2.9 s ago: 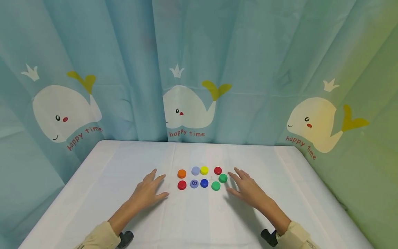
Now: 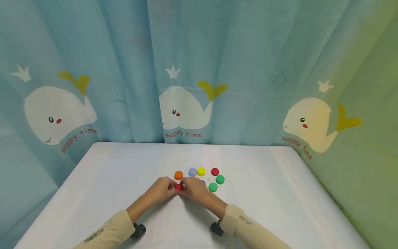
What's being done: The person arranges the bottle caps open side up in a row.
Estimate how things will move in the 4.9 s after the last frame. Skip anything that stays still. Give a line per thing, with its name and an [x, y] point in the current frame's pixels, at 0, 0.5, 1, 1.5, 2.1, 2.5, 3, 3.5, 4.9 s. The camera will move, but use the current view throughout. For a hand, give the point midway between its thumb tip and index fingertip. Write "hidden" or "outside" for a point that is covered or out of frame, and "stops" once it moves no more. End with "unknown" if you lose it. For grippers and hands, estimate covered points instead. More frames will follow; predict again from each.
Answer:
red bottle cap: [178, 187] [179, 186] [175, 184] [176, 193] [175, 202] [173, 204] [172, 206] stops
left hand: [178, 191] [179, 184] [177, 186] [175, 197] [172, 207] [170, 209] [169, 210] [170, 200] [177, 176]
right hand: [179, 191] [178, 187] [177, 186] [177, 198] [176, 207] [175, 208] [176, 209] [177, 195] [180, 176]

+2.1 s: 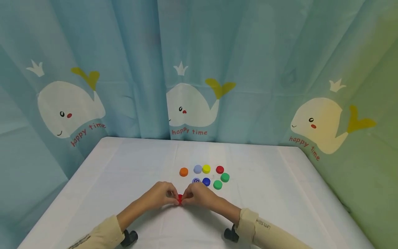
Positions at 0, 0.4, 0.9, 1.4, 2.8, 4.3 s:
left hand: [177, 203] [176, 205] [174, 206] [175, 196] [182, 173] [186, 176]
right hand: [181, 204] [180, 205] [181, 205] [182, 192] [185, 173] [188, 181]

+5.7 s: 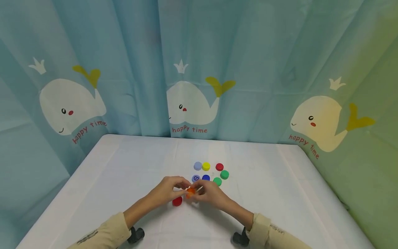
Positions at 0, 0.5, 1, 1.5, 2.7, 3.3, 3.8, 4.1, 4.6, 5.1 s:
orange bottle cap: [191, 192] [188, 199] [188, 201] stops
pale blue bottle cap with logo: [196, 178] [196, 178] [196, 178] [196, 178] [196, 179] [195, 175] [196, 176] [198, 181] [200, 192] [200, 201]
left hand: [190, 190] [186, 201] [185, 203] [189, 188] [194, 182] [193, 177] [194, 178] [195, 182] [198, 194] [198, 205]
right hand: [191, 194] [188, 202] [188, 204] [196, 186] [196, 181] [195, 177] [196, 180] [198, 184] [202, 197] [203, 206]

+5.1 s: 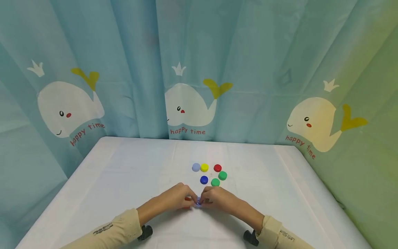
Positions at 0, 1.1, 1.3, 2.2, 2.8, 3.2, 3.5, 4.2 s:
plain pale blue bottle cap: [196, 167] [196, 167] [196, 167] [196, 166] [195, 164] [196, 170] [197, 173] [202, 178]
left hand: [196, 206] [194, 182] [192, 172] [194, 167] [194, 164] [195, 170] [196, 173] [200, 180]
right hand: [201, 207] [199, 188] [199, 175] [196, 169] [195, 166] [195, 172] [195, 176] [203, 182]

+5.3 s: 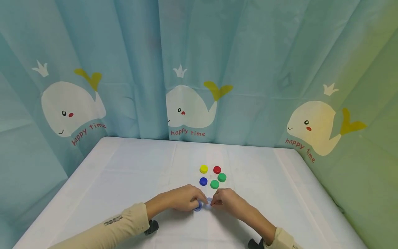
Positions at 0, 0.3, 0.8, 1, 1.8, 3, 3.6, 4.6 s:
yellow bottle cap: [204, 169] [204, 169] [204, 169] [204, 169] [204, 169] [203, 167] [208, 164] [217, 193]
left hand: [201, 204] [202, 207] [204, 203] [205, 195] [202, 163] [201, 166] [206, 165] [215, 194]
right hand: [213, 208] [212, 209] [212, 205] [213, 199] [207, 166] [204, 170] [207, 166] [221, 198]

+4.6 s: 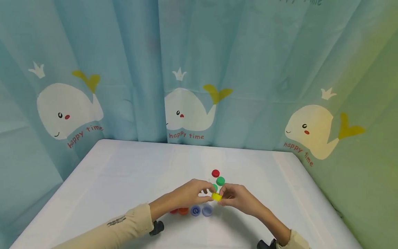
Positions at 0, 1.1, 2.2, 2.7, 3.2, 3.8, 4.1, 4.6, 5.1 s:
yellow bottle cap: [216, 197] [218, 209] stops
dark blue bottle cap: [202, 185] [202, 185] [202, 185] [202, 184] [203, 181] [206, 176] [209, 174] [217, 179] [225, 193]
left hand: [214, 198] [213, 212] [199, 181] [200, 185] [201, 185] [204, 178] [207, 176] [215, 182] [222, 199]
right hand: [220, 202] [222, 214] [214, 185] [202, 187] [202, 184] [204, 179] [208, 180] [219, 183] [227, 198]

